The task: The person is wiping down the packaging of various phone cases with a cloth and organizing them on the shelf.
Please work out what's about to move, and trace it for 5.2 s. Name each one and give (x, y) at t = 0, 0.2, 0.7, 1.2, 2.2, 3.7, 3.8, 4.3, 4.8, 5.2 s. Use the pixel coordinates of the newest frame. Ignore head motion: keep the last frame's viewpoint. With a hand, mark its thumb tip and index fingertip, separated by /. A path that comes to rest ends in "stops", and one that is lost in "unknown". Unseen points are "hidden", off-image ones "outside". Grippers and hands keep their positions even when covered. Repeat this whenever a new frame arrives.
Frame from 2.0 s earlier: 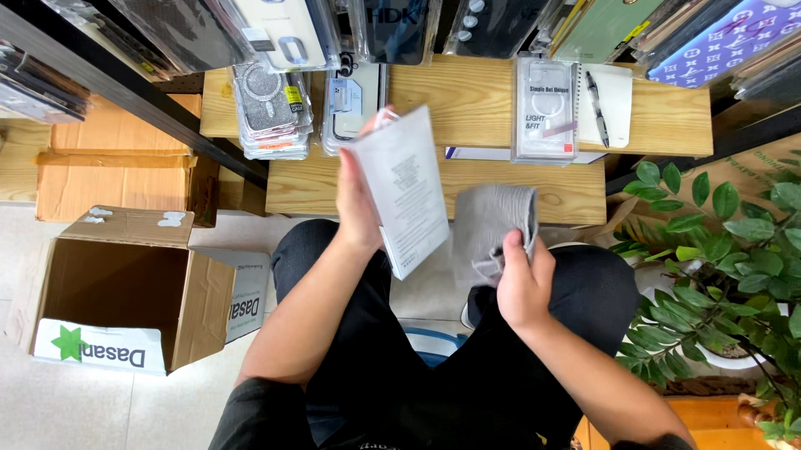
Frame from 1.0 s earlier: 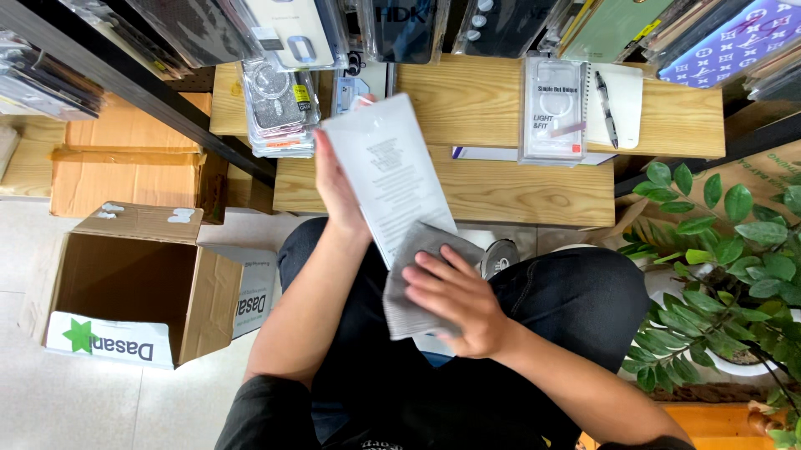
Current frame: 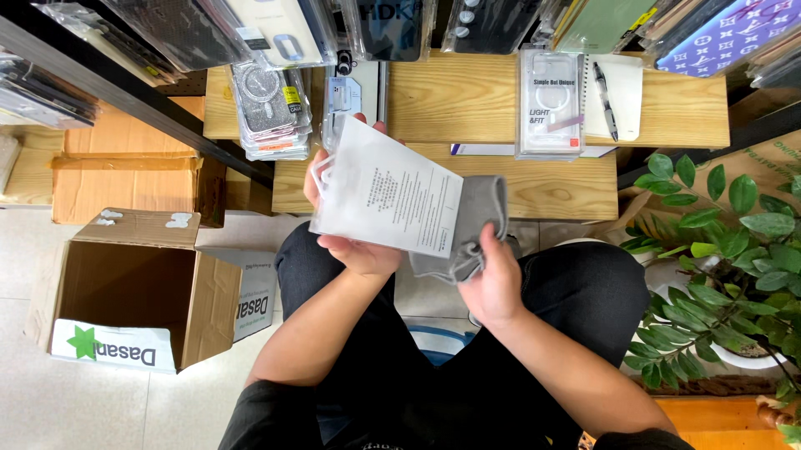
clear box with white phone case: (388, 194) (383, 194) (369, 205) (432, 208) (409, 169) (361, 208) (364, 214) (383, 220) (417, 198) (438, 174)
gray cleaning cloth: (473, 225) (483, 214) (437, 255) (512, 201) (488, 220) (445, 293) (454, 270) (461, 288) (461, 279) (462, 290)
left hand: (314, 237)/(326, 157) (311, 259)/(306, 168) (308, 198)/(317, 134) (460, 271)/(429, 192) (449, 203)/(381, 135) (288, 149)/(367, 104) (292, 152)/(374, 112) (304, 178)/(403, 121) (378, 182)/(373, 117) (370, 156)/(374, 121)
right hand: (489, 234)/(471, 230) (509, 218)/(482, 205) (463, 243)/(446, 253) (543, 224)/(532, 200) (510, 246)/(508, 244) (454, 274)/(440, 263) (453, 268)/(458, 275) (450, 275)/(449, 251) (431, 283)/(457, 232) (486, 240)/(467, 221)

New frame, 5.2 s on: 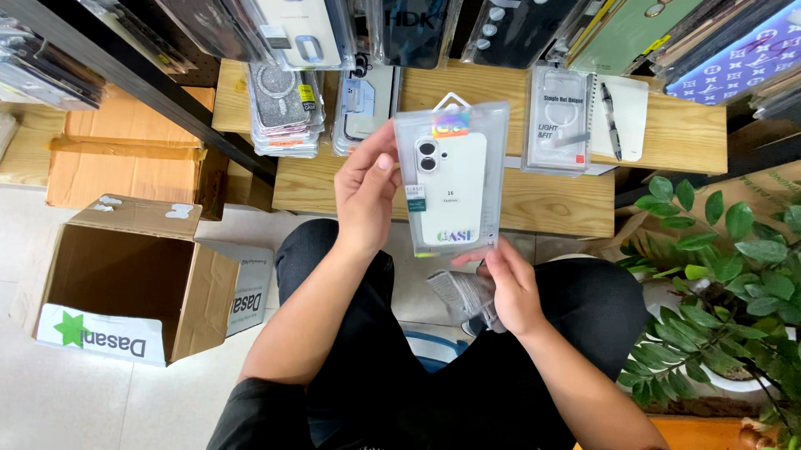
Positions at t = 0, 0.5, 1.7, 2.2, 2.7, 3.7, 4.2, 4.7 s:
clear box with white phone case: (451, 181) (452, 195) (432, 195) (395, 198) (420, 188) (562, 123) stops
gray cleaning cloth: (466, 297) (464, 302) (465, 314) (443, 305) (458, 309) (572, 214) (578, 218) (504, 261)
left hand: (387, 159)/(392, 124) (396, 179)/(398, 140) (414, 200)/(412, 119) (347, 158)/(427, 134) (374, 155)/(427, 139) (485, 243)/(488, 215) (473, 236)/(472, 210) (478, 266)/(481, 262)
right hand: (492, 249)/(473, 230) (487, 256)/(458, 251) (445, 274)/(441, 264) (444, 321)/(433, 284) (480, 258)/(454, 241) (585, 158)/(585, 149) (607, 153)/(621, 149) (514, 285)/(482, 198)

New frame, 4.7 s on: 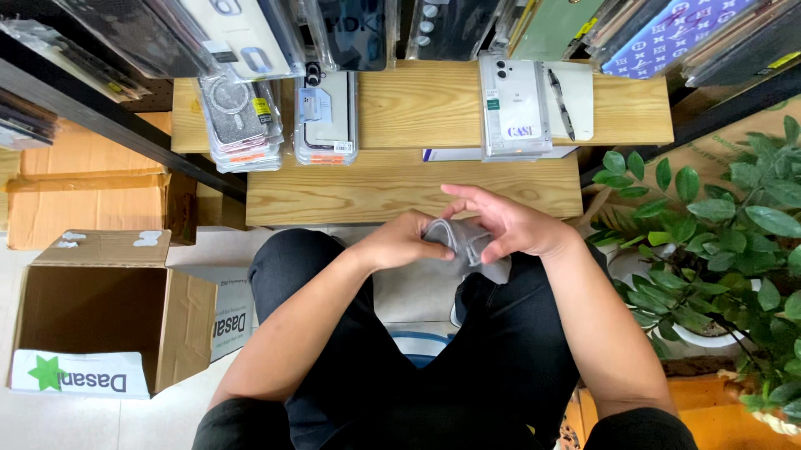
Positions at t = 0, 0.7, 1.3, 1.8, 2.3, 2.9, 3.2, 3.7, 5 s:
clear box with white phone case: (514, 106) (514, 106) (514, 106) (514, 106) (505, 117) (490, 112) (497, 106) (470, 145) (380, 211)
gray cleaning cloth: (466, 245) (441, 213) (448, 185) (418, 103) (402, 98) stops
stack of Light & Fit case boxes: (516, 155) (516, 155) (516, 155) (516, 155) (502, 165) (505, 72) (510, 72) (479, 89) (414, 184)
left hand: (448, 254)/(452, 251) (437, 202)/(430, 193) (436, 140)/(442, 143) (403, 95)/(380, 78) (471, 143)/(449, 132) (493, 132)/(468, 69) (493, 122)/(466, 68) (489, 149)/(460, 128) (375, 214)/(388, 189)
right hand: (482, 267)/(444, 189) (461, 209)/(455, 184) (491, 181)/(500, 160) (551, 150)/(573, 136) (517, 135)/(519, 144) (481, 136)/(507, 91) (477, 124)/(494, 104) (479, 191)/(507, 142) (415, 271)/(406, 229)

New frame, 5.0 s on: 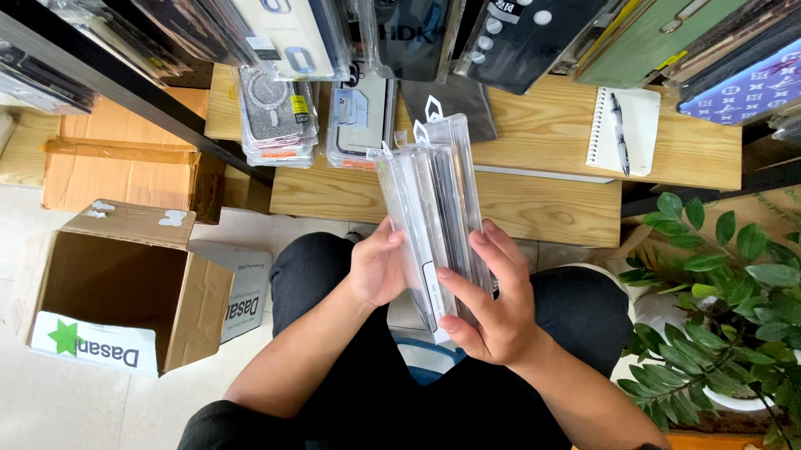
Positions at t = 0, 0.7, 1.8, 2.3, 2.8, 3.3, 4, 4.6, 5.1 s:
clear box with white phone case: (411, 238) (378, 269) (408, 263) (485, 236) (478, 244) (484, 267) (487, 259) (505, 265) (474, 265)
stack of Light & Fit case boxes: (451, 212) (388, 221) (415, 219) (449, 200) (436, 212) (432, 239) (433, 238) (449, 245) (475, 209)
left hand: (404, 238)/(421, 211) (378, 291)/(316, 208) (345, 326)/(332, 228) (234, 94)/(228, 98) (200, 82)/(208, 89) (386, 221)/(396, 210) (421, 218)/(419, 221) (425, 242)/(429, 229) (438, 304)/(418, 188)
right hand: (444, 321)/(439, 272) (390, 306)/(419, 223) (388, 286)/(406, 224) (486, 250)/(511, 200) (481, 254)/(479, 210) (487, 269)/(479, 219) (498, 251)/(474, 227) (516, 257)/(487, 225) (472, 281)/(493, 212)

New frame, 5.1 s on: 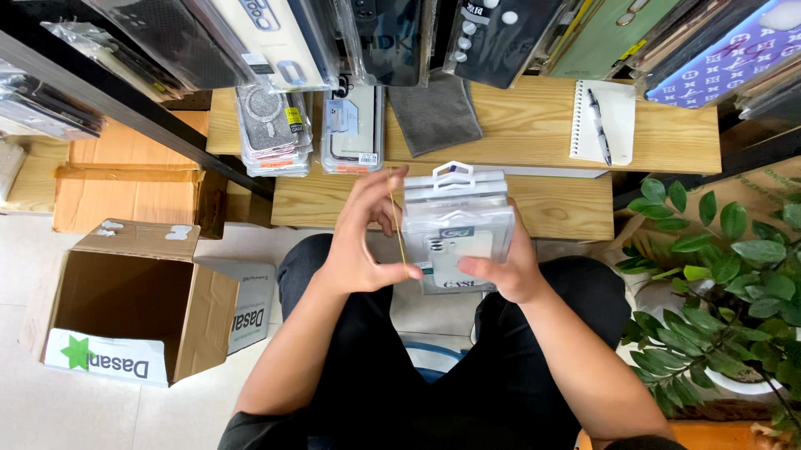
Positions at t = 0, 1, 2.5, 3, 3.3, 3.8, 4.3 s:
clear box with white phone case: (458, 247) (402, 280) (390, 260) (368, 232) (410, 209) (396, 237) (401, 238)
stack of Light & Fit case boxes: (456, 195) (396, 249) (379, 230) (413, 206) (458, 187) (433, 225) (442, 221)
yellow rubber band: (399, 230) (340, 256) (331, 268) (406, 229) (450, 206) (417, 241) (426, 244)
left hand: (423, 282)/(399, 176) (390, 300)/(372, 221) (378, 296)/(332, 231) (352, 231)/(356, 192) (396, 191)/(401, 168) (386, 206)/(418, 203) (386, 214)/(407, 188)
right hand: (458, 264)/(474, 198) (449, 326)/(459, 202) (416, 234)/(413, 226) (433, 253)/(427, 198) (432, 256)/(492, 176) (431, 292)/(452, 218) (441, 281)/(460, 221)

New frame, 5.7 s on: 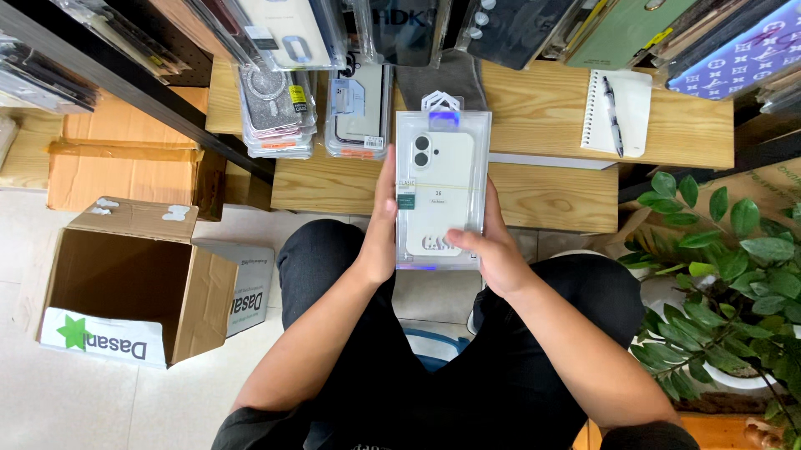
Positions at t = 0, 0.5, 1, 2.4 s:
clear box with white phone case: (441, 190) (522, 150) (549, 118) (550, 111)
left hand: (392, 201)/(393, 148) (428, 206)/(448, 184) (464, 259)/(466, 233) (455, 279)/(460, 249)
right hand: (443, 231)/(474, 165) (532, 165)/(544, 142) (559, 123)/(569, 125) (586, 177)/(606, 119)

